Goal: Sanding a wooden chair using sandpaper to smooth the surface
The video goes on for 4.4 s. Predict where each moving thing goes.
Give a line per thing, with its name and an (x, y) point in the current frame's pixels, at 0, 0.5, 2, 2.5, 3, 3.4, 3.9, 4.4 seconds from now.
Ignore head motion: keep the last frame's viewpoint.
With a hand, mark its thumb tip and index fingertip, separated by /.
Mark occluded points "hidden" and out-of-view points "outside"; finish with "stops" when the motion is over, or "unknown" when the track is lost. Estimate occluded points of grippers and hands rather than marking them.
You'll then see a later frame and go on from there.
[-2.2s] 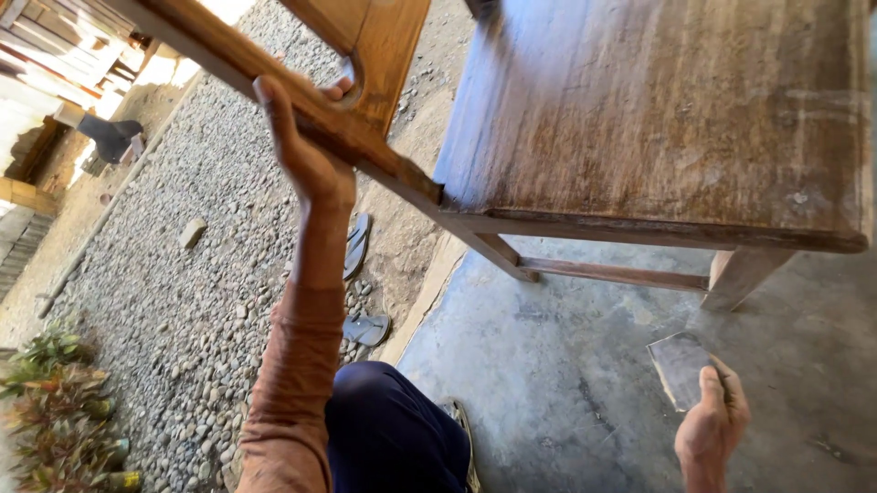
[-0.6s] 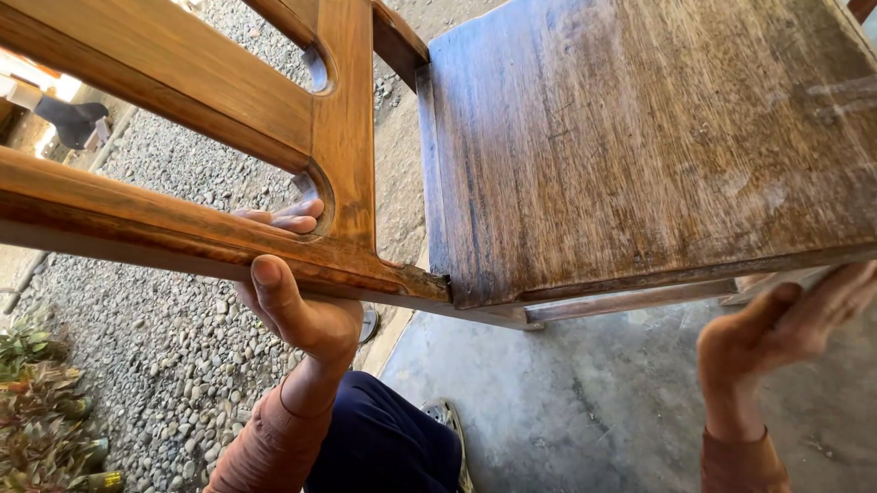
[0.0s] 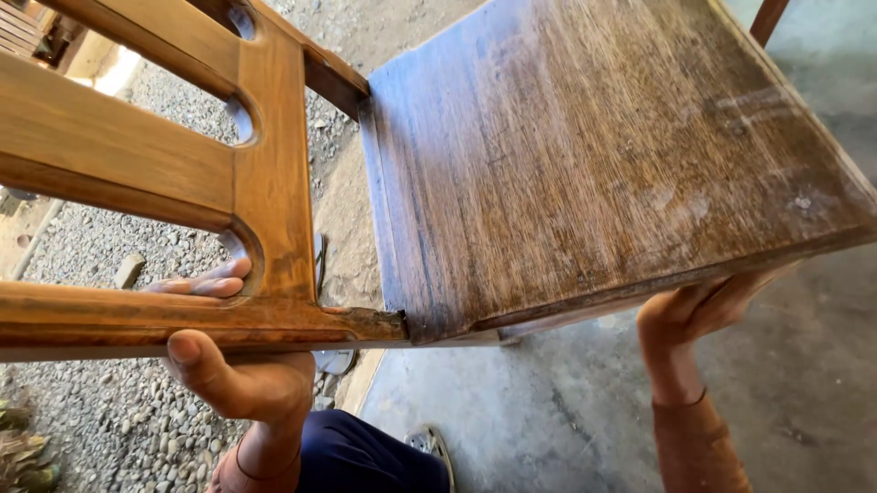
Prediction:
folded gray sandpaper: hidden hidden hidden (846, 270) (798, 325) (799, 323) outside (805, 291)
left hand: (170, 342)/(203, 284) (181, 353)/(181, 295) unknown
right hand: (716, 275)/(784, 252) (718, 261)/(774, 243) (808, 287)/(847, 282) (842, 266)/(863, 256) (826, 320)/(819, 311) (855, 333)/(852, 324) outside (824, 311)/(765, 267)

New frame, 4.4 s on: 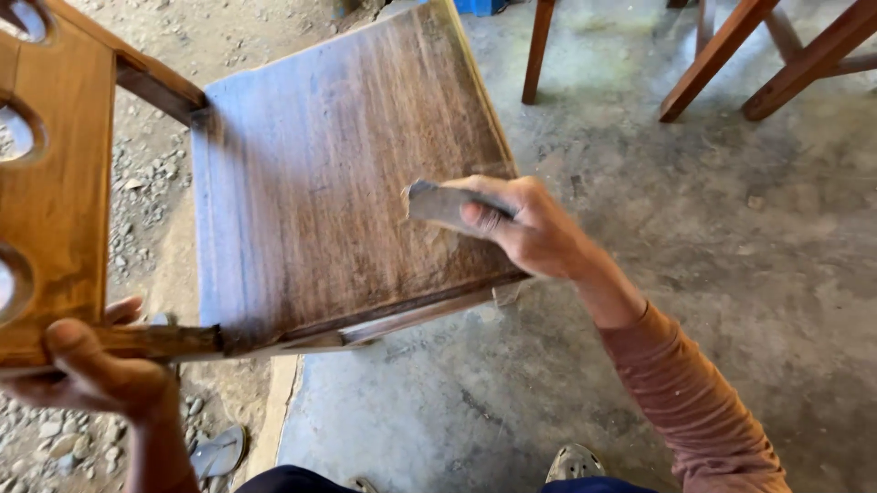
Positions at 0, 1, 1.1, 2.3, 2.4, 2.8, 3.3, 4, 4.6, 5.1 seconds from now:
folded gray sandpaper: (452, 207) (398, 270) (404, 282) (436, 274) (435, 272) (434, 257) (432, 255) (427, 225) (408, 265) (395, 299)
left hand: (49, 320)/outside (335, 239)/(311, 218) (341, 235)/(313, 212) (329, 225)/(329, 238) (329, 224)/(330, 240) (331, 228)/(329, 239) (333, 232)/(328, 238) (294, 235)/(299, 241) (432, 308)/(421, 259) (406, 327)/(400, 292)
right hand: (460, 213)/(434, 200) (426, 275)/(398, 255) (432, 292)/(392, 259) (459, 284)/(425, 256) (457, 284)/(426, 256) (456, 263)/(427, 242) (438, 257)/(421, 254) (412, 276)/(414, 193) (422, 230)/(412, 197) (424, 220)/(421, 212)

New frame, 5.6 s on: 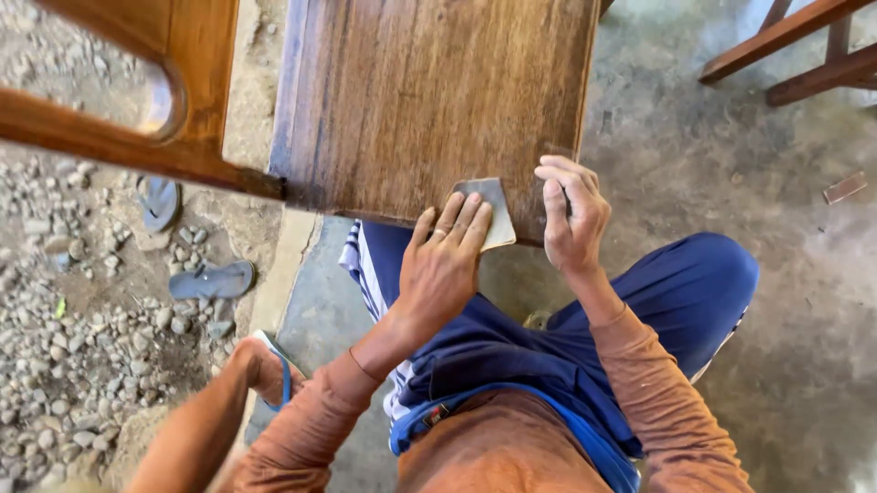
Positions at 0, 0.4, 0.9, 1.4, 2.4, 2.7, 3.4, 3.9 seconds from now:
folded gray sandpaper: (484, 212) (518, 265) (487, 248) (536, 261) (540, 158) (585, 13) (536, 301) (631, 230)
left hand: (474, 247)/(487, 203) (504, 276)/(521, 241) (465, 247)/(477, 246) (509, 248)/(511, 241) (454, 160)/(422, 101) (460, 145)/(428, 92) (437, 138)/(422, 98) (582, 221)/(570, 165)
right hand: (550, 179)/(535, 170) (587, 197)/(572, 180) (586, 248)/(570, 227) (550, 267)/(539, 237) (541, 186)/(527, 162) (570, 37)/(563, 51) (563, 321)/(538, 294) (621, 257)/(630, 218)

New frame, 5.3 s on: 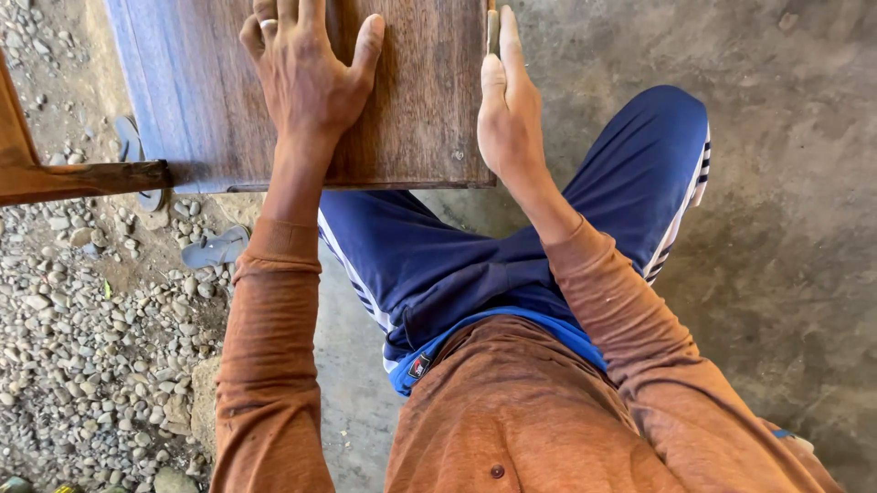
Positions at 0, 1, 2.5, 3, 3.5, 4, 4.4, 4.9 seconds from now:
folded gray sandpaper: (492, 34) hidden outside (558, 73) (485, 176) (504, 236) (477, 231) (468, 185)
left hand: (378, 18)/outside (371, 19)/outside (346, 50)/(300, 11) (389, 95)/(371, 73) (465, 177)/(476, 176) (428, 204)/(414, 173) (411, 200)/(394, 153) (442, 135)/(422, 52)
right hand: (493, 70)/(508, 16) outside outside (594, 36)/(564, 47) (506, 204)/(553, 130) (470, 253)/(488, 235) (473, 228)/(476, 223) (462, 217)/(460, 171)

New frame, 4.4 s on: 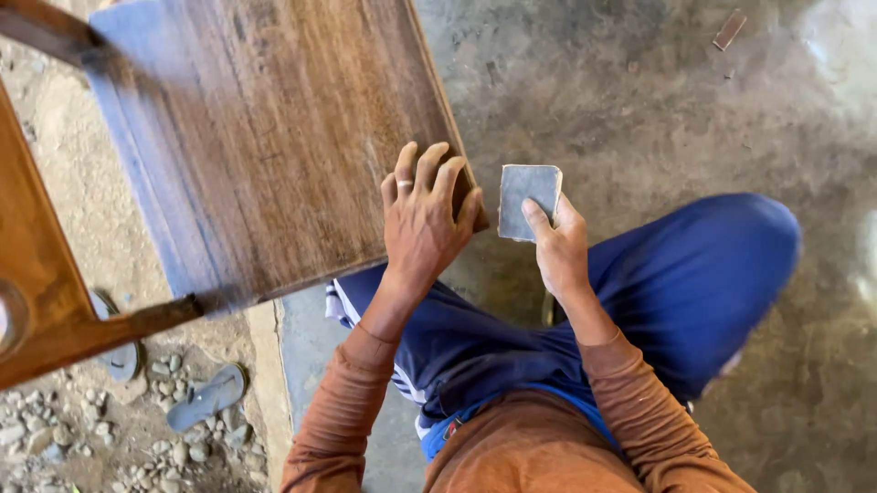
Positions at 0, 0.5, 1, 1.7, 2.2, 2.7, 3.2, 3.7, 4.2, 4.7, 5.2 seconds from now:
folded gray sandpaper: (529, 201) (510, 172) outside (474, 67) (512, 111) (452, 8) hidden hidden hidden (439, 20) (421, 21)
left hand: (479, 191)/(462, 158) (480, 145)/(454, 92) (470, 125)/(452, 96) (442, 121)/(427, 94) (442, 115)/(426, 88) (444, 118)/(430, 96) (447, 124)/(431, 102) (448, 124)/(431, 101) (452, 121)/(436, 99) (455, 119)/(437, 98) (446, 123)/(428, 104)
right hand: (526, 199)/(525, 197) (515, 195)/(500, 166) (454, 11)/outside (470, 86)/(466, 42) (499, 132)/(499, 77) (446, 22)/outside (420, 67)/(411, 29) (409, 29)/outside (436, 42)/(421, 11) (447, 49)/(433, 16) (424, 45)/(421, 14)

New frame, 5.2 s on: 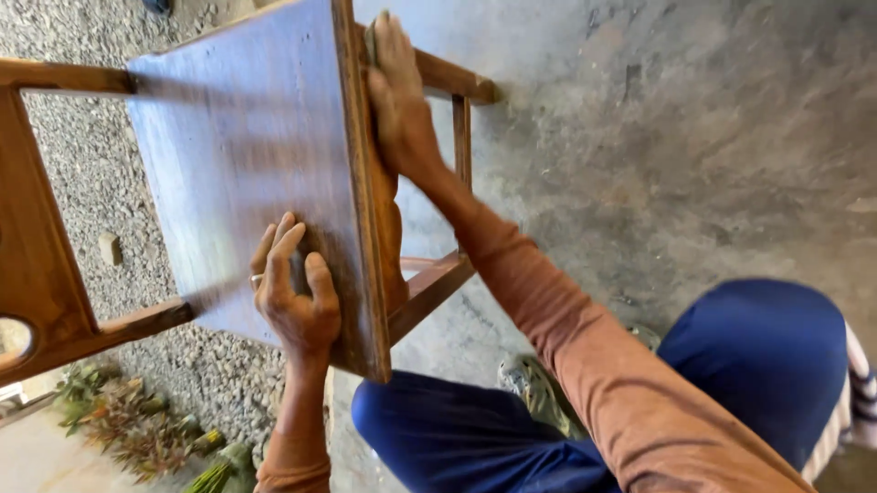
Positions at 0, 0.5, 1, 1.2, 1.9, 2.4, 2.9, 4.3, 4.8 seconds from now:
folded gray sandpaper: (373, 44) (374, 124) (375, 201) (374, 200) hidden hidden hidden hidden hidden
left hand: (311, 257)/(300, 225) (312, 261)/(300, 233) (313, 273)/(306, 254) (315, 290)/(309, 270) (293, 306)/(301, 289) (319, 290)/(309, 268) (320, 283)/(311, 259) (310, 271)/(305, 249) (312, 284)/(305, 259)
right hand: (370, 87)/(376, 30) (370, 189)/(368, 135) (368, 235)/(361, 189) (368, 237)/(360, 194) (347, 193)/(332, 138) (347, 165)/(328, 115) (359, 206)/(341, 154) (366, 283)/(358, 236) (353, 241)/(342, 194)

